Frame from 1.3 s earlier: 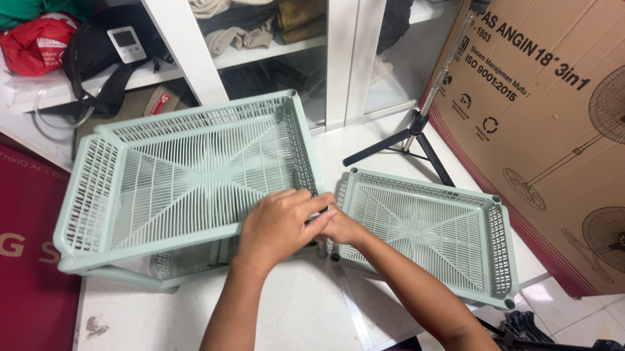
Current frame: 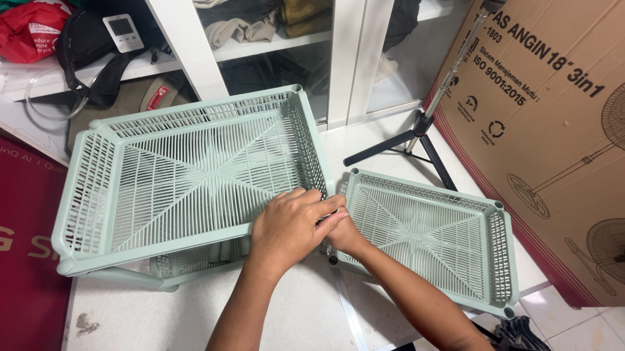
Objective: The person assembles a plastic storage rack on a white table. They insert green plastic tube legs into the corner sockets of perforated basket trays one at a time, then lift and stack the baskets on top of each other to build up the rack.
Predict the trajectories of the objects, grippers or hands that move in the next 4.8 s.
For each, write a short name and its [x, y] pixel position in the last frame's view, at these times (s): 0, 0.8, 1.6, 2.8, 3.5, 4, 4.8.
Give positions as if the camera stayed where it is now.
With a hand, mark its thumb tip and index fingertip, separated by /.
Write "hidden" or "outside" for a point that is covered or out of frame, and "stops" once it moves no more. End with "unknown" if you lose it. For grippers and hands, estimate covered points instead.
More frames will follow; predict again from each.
left hand: [342, 216]/[338, 204] [326, 215]/[323, 200] [343, 212]/[341, 198] [335, 212]/[326, 204] [334, 209]/[326, 202] [326, 206]/[327, 196] [323, 221]/[343, 202]
right hand: [310, 218]/[310, 215] [296, 223]/[292, 216] [313, 218]/[308, 209] [308, 223]/[300, 217] [303, 216]/[304, 210] [304, 213]/[297, 208] [309, 213]/[305, 211]

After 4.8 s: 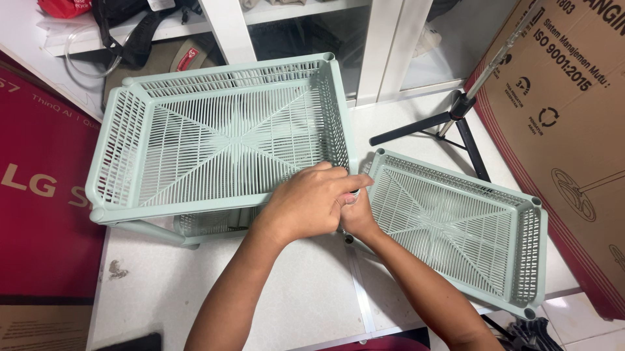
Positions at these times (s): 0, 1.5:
left hand: [346, 199]/[368, 183] [352, 192]/[353, 176]
right hand: [332, 190]/[328, 188] [319, 186]/[320, 182]

